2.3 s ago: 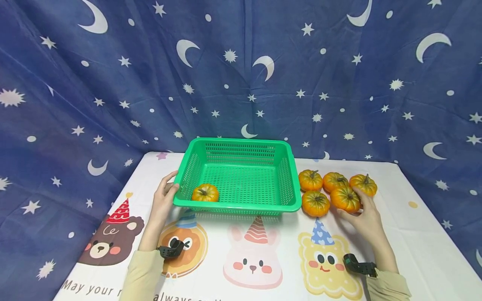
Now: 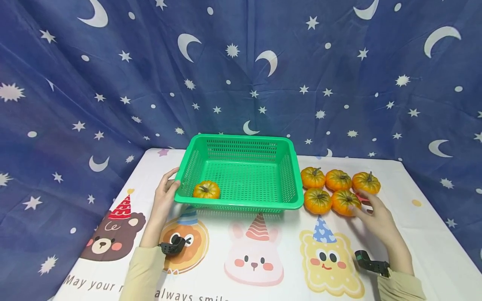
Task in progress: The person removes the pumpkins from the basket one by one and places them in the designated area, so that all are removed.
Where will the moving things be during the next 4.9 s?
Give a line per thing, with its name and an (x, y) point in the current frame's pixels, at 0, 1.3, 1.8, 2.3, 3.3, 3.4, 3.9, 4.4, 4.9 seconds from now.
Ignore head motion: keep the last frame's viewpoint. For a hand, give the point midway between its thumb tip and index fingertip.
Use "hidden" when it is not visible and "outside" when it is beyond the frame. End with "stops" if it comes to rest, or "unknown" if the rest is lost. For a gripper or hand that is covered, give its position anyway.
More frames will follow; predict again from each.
right hand: (353, 197) (325, 163) (303, 157) (284, 159) (249, 167) (247, 167) (233, 170) (220, 173) (211, 179)

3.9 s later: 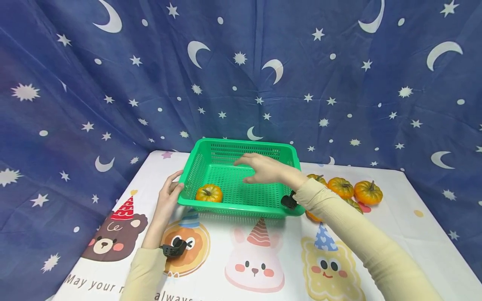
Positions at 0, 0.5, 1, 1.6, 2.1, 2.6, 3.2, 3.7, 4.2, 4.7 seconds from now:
small orange pumpkin: (209, 195) (209, 195) (209, 195) (209, 195) (207, 195) (208, 195) (210, 193) (214, 186) (219, 179) (232, 175)
right hand: (237, 174) (224, 177) (215, 182) (208, 189) (208, 193) (209, 193) (210, 194) (213, 186) (219, 179) (231, 175)

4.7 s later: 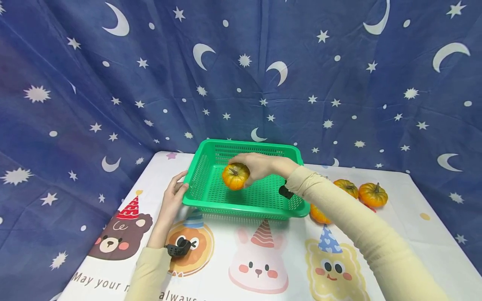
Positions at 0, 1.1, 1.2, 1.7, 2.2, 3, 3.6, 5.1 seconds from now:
small orange pumpkin: (236, 176) (278, 179) (280, 179) (295, 183) (310, 188) (331, 200) (350, 208) (387, 215)
right hand: (235, 176) (277, 179) (279, 179) (295, 183) (310, 187) (331, 200) (349, 208) (386, 215)

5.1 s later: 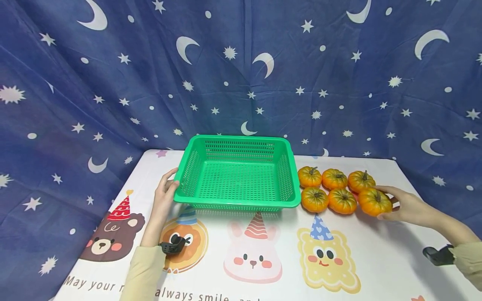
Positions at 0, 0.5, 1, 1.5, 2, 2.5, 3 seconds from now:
right hand: (374, 202) (373, 204) (372, 206) (372, 206) (370, 205) (373, 203) (376, 190)

